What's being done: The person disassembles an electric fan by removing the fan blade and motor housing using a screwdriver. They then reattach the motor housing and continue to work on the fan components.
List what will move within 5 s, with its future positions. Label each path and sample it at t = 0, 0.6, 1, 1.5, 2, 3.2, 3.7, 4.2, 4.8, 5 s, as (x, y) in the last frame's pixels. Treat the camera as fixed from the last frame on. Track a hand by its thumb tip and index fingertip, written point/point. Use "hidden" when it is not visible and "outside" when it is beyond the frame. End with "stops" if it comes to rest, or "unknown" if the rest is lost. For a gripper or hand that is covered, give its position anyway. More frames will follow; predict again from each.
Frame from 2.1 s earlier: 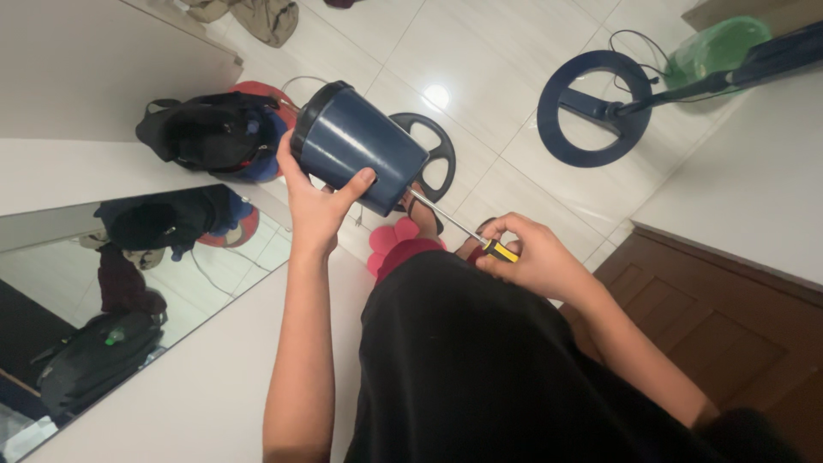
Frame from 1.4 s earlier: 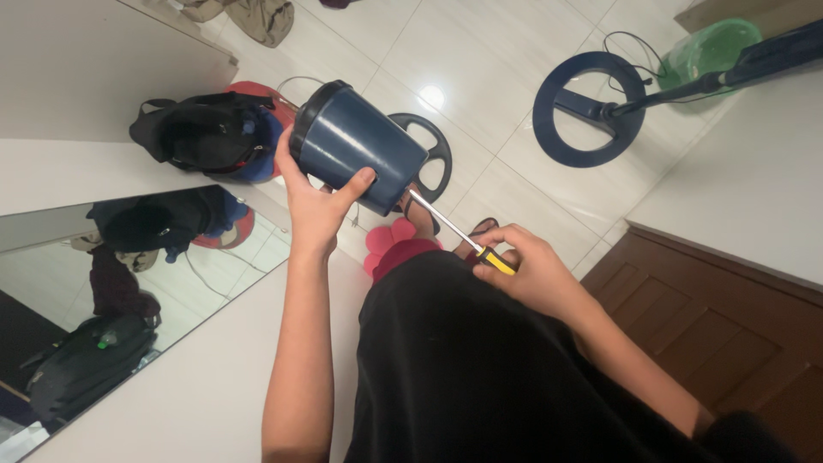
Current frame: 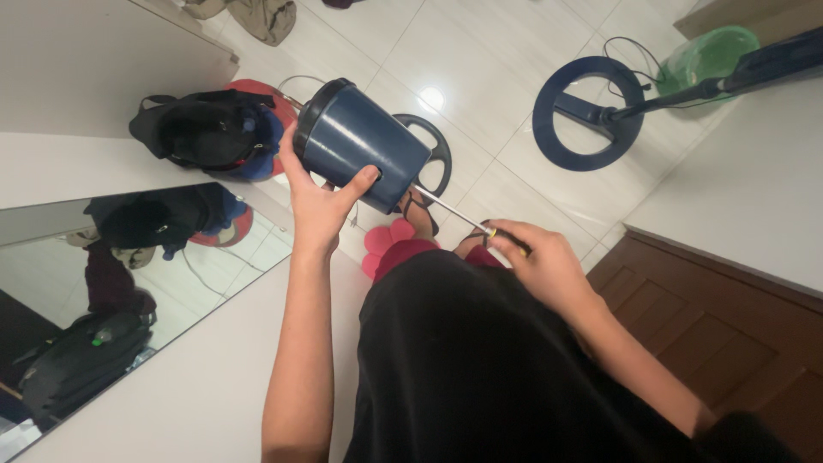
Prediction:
yellow and black screwdriver: (489, 230) (487, 238) (485, 235) (485, 239) (485, 240) (468, 198) (437, 151) (448, 161) (448, 134) (491, 99)
stand fan with blue motor housing and black base: (361, 145) (362, 145) (361, 147) (361, 146) (361, 147) (347, 142) (355, 148) (367, 153) (363, 149) (376, 155)
left hand: (374, 173)/(299, 120) (374, 172)/(302, 121) (373, 173)/(300, 122) (374, 171)/(299, 121) (373, 174)/(300, 121) (349, 237)/(392, 185) (357, 192)/(387, 172) (378, 197)/(407, 179) (365, 194)/(400, 173) (357, 214)/(407, 192)
right hand: (488, 246)/(490, 228) (492, 239)/(489, 229) (483, 245)/(481, 229) (475, 244)/(476, 231) (484, 246)/(482, 234) (460, 205)/(451, 192) (409, 158)/(409, 132) (419, 176)/(425, 144) (432, 156)/(427, 128) (483, 88)/(464, 88)

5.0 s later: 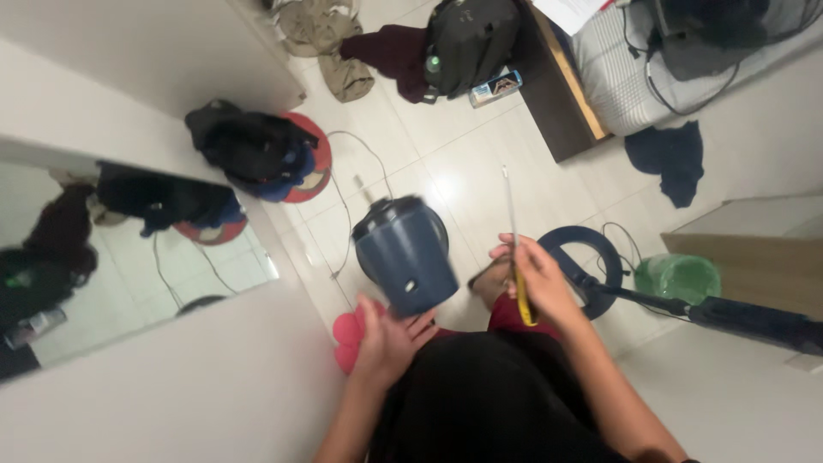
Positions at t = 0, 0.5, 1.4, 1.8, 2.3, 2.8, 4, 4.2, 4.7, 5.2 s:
yellow and black screwdriver: (517, 257) (672, 128) (820, 259) (802, 237) outside (684, 132) (372, 80) (343, 70) (336, 151) (352, 217)
left hand: (363, 297)/(412, 293) (478, 151)/(467, 162) outside outside outside (691, 159)/(670, 155) (442, 113)/(448, 116) (428, 108)/(423, 103) (436, 191)/(498, 265) (429, 211)/(455, 301)
right hand: (514, 247)/(498, 238) (676, 105)/(664, 104) outside/(810, 254) (815, 229)/(793, 233) outside (692, 157)/(683, 163) (357, 106)/(361, 113) (338, 96)/(346, 103) (341, 177)/(345, 190) (373, 235)/(376, 237)

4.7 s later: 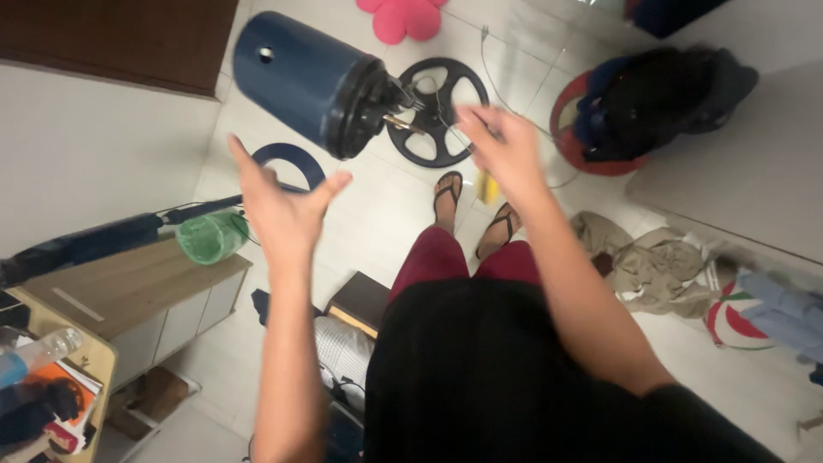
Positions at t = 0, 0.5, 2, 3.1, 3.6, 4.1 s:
yellow and black screwdriver: (492, 148) (434, 88) (494, 200) (518, 156) (528, 155) (522, 203)
left hand: (351, 175)/(227, 140) (343, 150)/(236, 70) outside/(326, 35) (295, 9)/(323, 54) outside/(309, 41) (130, 47)/(177, 85)
right hand: (464, 123)/(458, 112) (393, 83)/(394, 84) (520, 169)/(527, 154) (547, 126)/(567, 108) (557, 115)/(564, 116) (503, 171)/(508, 158)

